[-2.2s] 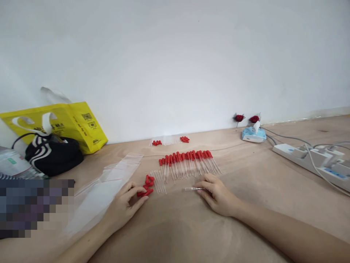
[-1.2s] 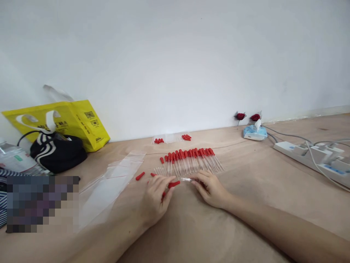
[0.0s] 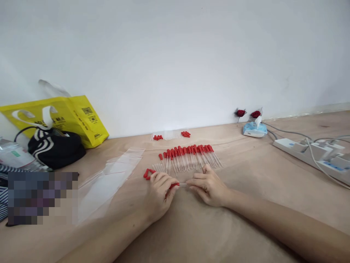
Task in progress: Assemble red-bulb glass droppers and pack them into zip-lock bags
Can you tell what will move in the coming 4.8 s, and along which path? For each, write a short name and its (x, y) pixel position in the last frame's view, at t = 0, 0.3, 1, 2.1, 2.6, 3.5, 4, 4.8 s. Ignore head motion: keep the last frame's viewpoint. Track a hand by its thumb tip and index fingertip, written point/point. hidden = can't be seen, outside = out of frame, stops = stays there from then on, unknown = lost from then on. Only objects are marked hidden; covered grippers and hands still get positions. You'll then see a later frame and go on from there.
red rubber bulb: (174, 186) (175, 188) (188, 155) hidden hidden hidden hidden hidden
clear glass dropper tube: (184, 185) (184, 187) (197, 162) hidden hidden hidden hidden hidden
red rubber bulb: hidden hidden (161, 189) (161, 189) (159, 188) (175, 191) (171, 198) (178, 185)
clear glass dropper tube: hidden hidden hidden hidden hidden (187, 190) (197, 178) (188, 183)
left hand: (177, 186)/(179, 187) (179, 188)/(180, 192) (160, 172)/(161, 163) (156, 190)/(158, 185) (156, 188)/(161, 190) (164, 198)/(171, 203) (166, 192)/(175, 199) (182, 187)/(186, 187)
right hand: (192, 187)/(186, 187) (190, 187)/(186, 189) (198, 165)/(196, 167) (174, 175)/(177, 179) (164, 184)/(169, 182) (198, 195)/(199, 193) (197, 177)/(200, 180) (196, 188)/(186, 183)

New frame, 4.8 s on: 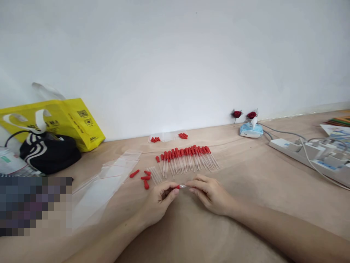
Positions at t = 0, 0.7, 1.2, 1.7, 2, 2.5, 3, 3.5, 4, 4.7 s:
red rubber bulb: (175, 188) (173, 198) (173, 193) (152, 153) (161, 155) (159, 156) (159, 156) hidden hidden hidden
clear glass dropper tube: (185, 186) (184, 196) (184, 192) (156, 166) (164, 167) (163, 167) hidden hidden hidden hidden
red rubber bulb: (134, 174) (134, 174) (134, 174) (134, 174) (134, 174) (134, 174) (132, 167) (145, 176) (168, 196) (169, 191)
clear glass dropper tube: hidden hidden hidden hidden hidden hidden hidden (172, 178) (186, 196) (182, 188)
left hand: (179, 190)/(183, 190) (179, 197)/(180, 203) (179, 194)/(181, 195) (156, 157)/(152, 151) (163, 152)/(163, 152) (138, 169)/(138, 168) (134, 169)/(136, 162) (147, 179)/(150, 175) (169, 197)/(176, 197) (171, 191)/(173, 192)
right hand: (193, 191)/(183, 186) (189, 198)/(183, 200) (186, 192)/(182, 197) (188, 200)/(179, 189) (189, 198)/(180, 188) (183, 189)/(179, 188) (165, 182)/(167, 184) (183, 184)/(183, 184) (196, 195)/(199, 188) (191, 190)/(188, 193)

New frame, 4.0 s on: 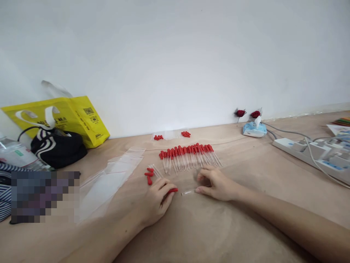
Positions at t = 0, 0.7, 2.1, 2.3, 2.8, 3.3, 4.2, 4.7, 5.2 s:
red rubber bulb: (172, 191) (173, 186) (178, 193) (188, 177) (205, 149) (209, 148) hidden hidden hidden
clear glass dropper tube: (189, 192) (185, 184) (184, 193) (183, 192) (210, 159) hidden hidden hidden hidden
clear glass dropper tube: hidden hidden hidden hidden hidden hidden (160, 173) (163, 169) (191, 183)
left hand: (173, 192)/(178, 193) (174, 186)/(176, 187) (179, 194)/(185, 194) (176, 194)/(183, 194) (155, 174)/(156, 167) (148, 172)/(148, 169) (151, 171)/(153, 170) (151, 172)/(150, 170) (152, 172)/(155, 169)
right hand: (199, 191)/(201, 184) (193, 186)/(191, 189) (189, 193)/(187, 196) (188, 193)/(186, 195) (210, 156)/(208, 156) (208, 153)/(207, 153) (162, 176)/(166, 179) (167, 174)/(170, 179) (203, 182)/(206, 184)

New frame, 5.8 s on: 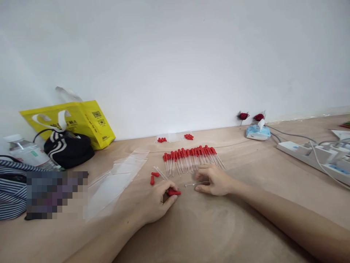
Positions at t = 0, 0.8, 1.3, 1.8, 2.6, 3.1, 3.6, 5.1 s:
red rubber bulb: (174, 193) (175, 182) (176, 186) (177, 191) (165, 171) (167, 150) (166, 155) hidden
clear glass dropper tube: (192, 185) (186, 180) (185, 185) (185, 190) (182, 176) (170, 163) (169, 167) hidden
red rubber bulb: (153, 180) (153, 180) (153, 180) (153, 180) (153, 180) (153, 180) (153, 180) (158, 170)
clear glass dropper tube: hidden hidden hidden hidden hidden hidden (163, 177) (183, 189)
left hand: (175, 196)/(178, 193) (175, 184)/(179, 187) (177, 186)/(180, 190) (180, 191)/(181, 195) (170, 168)/(164, 165) (175, 156)/(168, 150) (154, 165)/(151, 168) (159, 172)/(159, 169)
right hand: (197, 190)/(199, 183) (195, 184)/(188, 182) (194, 188)/(185, 187) (191, 189)/(188, 194) (187, 189)/(183, 179) (195, 182)/(190, 172) (192, 186)/(189, 183) (194, 191)/(195, 184)

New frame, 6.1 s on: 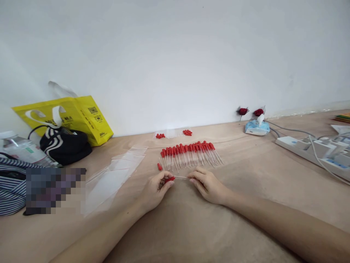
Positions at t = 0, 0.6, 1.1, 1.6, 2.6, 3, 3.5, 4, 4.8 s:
red rubber bulb: (170, 179) (169, 184) (172, 184) (171, 187) (182, 152) (179, 146) hidden hidden hidden
clear glass dropper tube: (182, 178) (182, 183) (181, 184) (183, 185) (193, 157) hidden hidden hidden hidden
red rubber bulb: (160, 167) (160, 167) (160, 167) (160, 167) (160, 167) (160, 167) (153, 167) (148, 165) (175, 179)
clear glass dropper tube: (164, 166) (164, 166) (164, 166) (164, 166) (164, 166) (164, 166) (164, 166) (173, 169) (188, 175)
left hand: (173, 182)/(173, 180) (174, 183)/(176, 187) (173, 184)/(176, 188) (178, 186)/(179, 189) (159, 167)/(159, 162) (157, 162)/(159, 160) (160, 166)/(160, 166) (148, 165)/(153, 164) (178, 180)/(182, 179)
right hand: (192, 180)/(187, 181) (192, 186)/(185, 187) (198, 184)/(186, 184) (191, 185)/(186, 188) (196, 160)/(195, 165) (183, 152)/(182, 153) (166, 160)/(168, 162) (161, 167)/(161, 166) (198, 176)/(191, 176)

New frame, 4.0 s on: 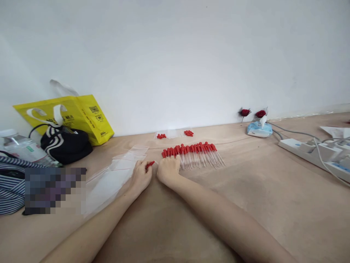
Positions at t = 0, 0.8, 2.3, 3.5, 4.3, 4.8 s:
red rubber bulb: (149, 165) (177, 181) (178, 186) (197, 149) hidden hidden
clear glass dropper tube: (174, 171) (191, 177) (188, 185) hidden hidden hidden
clear zip-lock bag: (103, 188) (103, 188) (103, 188) hidden (179, 198) (179, 197)
left hand: (150, 166)/(154, 164) (180, 182)/(184, 180) (183, 188)/(187, 186) unknown
right hand: (162, 167)/(162, 167) (200, 178)/(193, 178) (193, 184)/(190, 188) (195, 152)/(196, 152) (204, 195)/(200, 193) (209, 229)/(194, 208)

